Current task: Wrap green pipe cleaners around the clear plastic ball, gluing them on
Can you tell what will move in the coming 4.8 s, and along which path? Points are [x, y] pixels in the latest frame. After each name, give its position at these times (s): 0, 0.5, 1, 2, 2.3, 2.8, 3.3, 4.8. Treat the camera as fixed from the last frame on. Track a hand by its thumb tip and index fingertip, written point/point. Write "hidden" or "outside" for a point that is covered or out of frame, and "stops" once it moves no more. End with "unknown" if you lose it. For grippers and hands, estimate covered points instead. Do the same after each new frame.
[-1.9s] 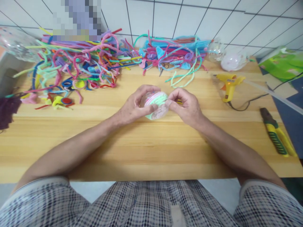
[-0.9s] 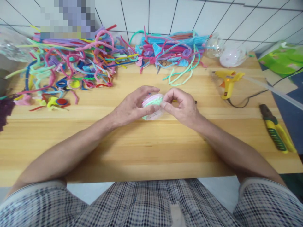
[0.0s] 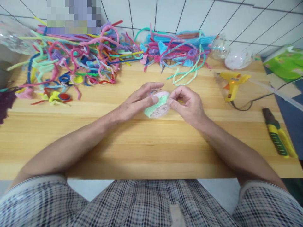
left hand: [158, 100]/[165, 87] [153, 105]/[164, 88] [156, 103]/[166, 90] [160, 104]/[159, 90] [160, 108]/[162, 89] [159, 102]/[163, 90] [158, 109]/[163, 90] [161, 108]/[162, 89]

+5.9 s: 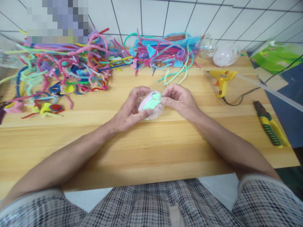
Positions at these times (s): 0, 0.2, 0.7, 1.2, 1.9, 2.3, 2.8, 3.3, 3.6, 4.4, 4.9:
left hand: [153, 113]/[150, 93] [152, 113]/[149, 92] [151, 115]/[150, 92] [148, 114]/[152, 91] [150, 116]/[154, 89] [151, 115]/[154, 89] [152, 115]/[156, 90] [154, 114]/[156, 90] [154, 114]/[155, 89] [149, 108]/[149, 87] [151, 108]/[148, 86]
right hand: [156, 102]/[164, 97] [158, 100]/[164, 97] [159, 99]/[164, 97] [159, 98]/[164, 97] [160, 97]/[166, 96] [157, 101]/[165, 98] [154, 104]/[162, 99] [155, 105]/[162, 102] [157, 106]/[164, 98] [217, 94]/[228, 84] [210, 83]/[211, 81]

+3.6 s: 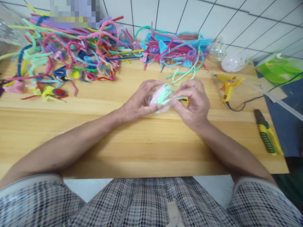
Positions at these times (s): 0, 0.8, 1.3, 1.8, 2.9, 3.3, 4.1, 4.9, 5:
yellow hot glue gun: [229, 84] [229, 84] [232, 79] [202, 105] [195, 107] [197, 105] [198, 104] stops
left hand: [161, 110]/[165, 85] [157, 103]/[159, 83] [159, 103]/[157, 82] stops
right hand: [167, 101]/[174, 95] [222, 98]/[233, 90] [216, 87]/[218, 85] [190, 111]/[188, 106] [184, 114]/[183, 109] [185, 112]/[185, 108] stops

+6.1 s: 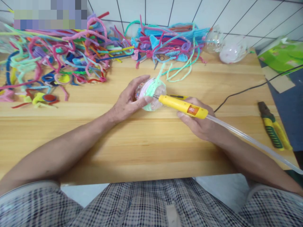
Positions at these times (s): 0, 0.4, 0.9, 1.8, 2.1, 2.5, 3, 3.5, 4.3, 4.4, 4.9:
yellow hot glue gun: [184, 107] [188, 103] [185, 106] [226, 75] [223, 76] stops
left hand: [149, 102]/[149, 78] [151, 102]/[150, 78] [150, 101]/[150, 78] [152, 106]/[151, 81] [153, 106]/[152, 82] [153, 106]/[152, 82] [152, 105]/[153, 81] [152, 105]/[152, 81] [154, 106]/[154, 82] [154, 105]/[153, 82] [152, 102]/[150, 81]
right hand: [178, 113]/[177, 110] [179, 109]/[181, 107] [178, 113]/[179, 109] [216, 75]/[210, 83] [212, 95]/[221, 96] [179, 105]/[172, 95] [163, 102]/[155, 94] [161, 97]/[158, 92] [160, 98]/[159, 96] [159, 101]/[158, 95] [156, 108]/[155, 92]

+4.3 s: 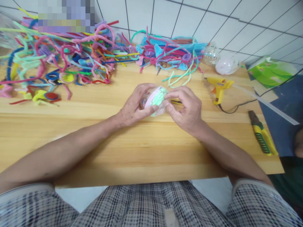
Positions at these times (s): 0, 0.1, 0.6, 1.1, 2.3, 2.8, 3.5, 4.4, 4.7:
left hand: [157, 109]/[158, 87] [157, 109]/[157, 87] [156, 105]/[154, 86] stops
right hand: [163, 102]/[163, 100] [162, 105]/[161, 99] [159, 111]/[159, 96] [160, 112]/[159, 96] [157, 115]/[154, 99] [158, 112]/[152, 99] [156, 115]/[157, 94] [157, 113]/[157, 96] [154, 115]/[157, 95]

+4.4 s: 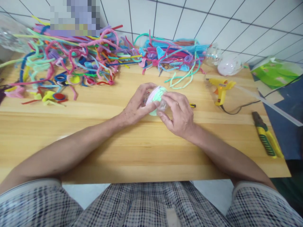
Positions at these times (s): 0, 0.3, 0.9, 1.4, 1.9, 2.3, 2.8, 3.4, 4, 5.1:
clear plastic ball wrapped with pipe cleaners: [156, 100] [156, 101] [156, 101] [155, 101] [157, 101] [157, 102] [159, 102] [156, 104] [155, 104] [157, 106]
left hand: [158, 104]/[156, 88] [158, 104]/[156, 88] [158, 104]/[156, 88] [157, 104]/[154, 88] [158, 102]/[154, 89] [160, 103]/[153, 90] [162, 96]/[153, 90] [158, 103]/[149, 91] [158, 103]/[153, 90] [161, 111]/[161, 95]
right hand: [158, 114]/[158, 96] [156, 116]/[159, 95] [156, 113]/[159, 96] [155, 112]/[158, 96] [155, 112]/[159, 96] [154, 113]/[159, 99] [155, 113]/[166, 94] [152, 118]/[167, 95] [154, 119]/[165, 97] [166, 105]/[166, 105]

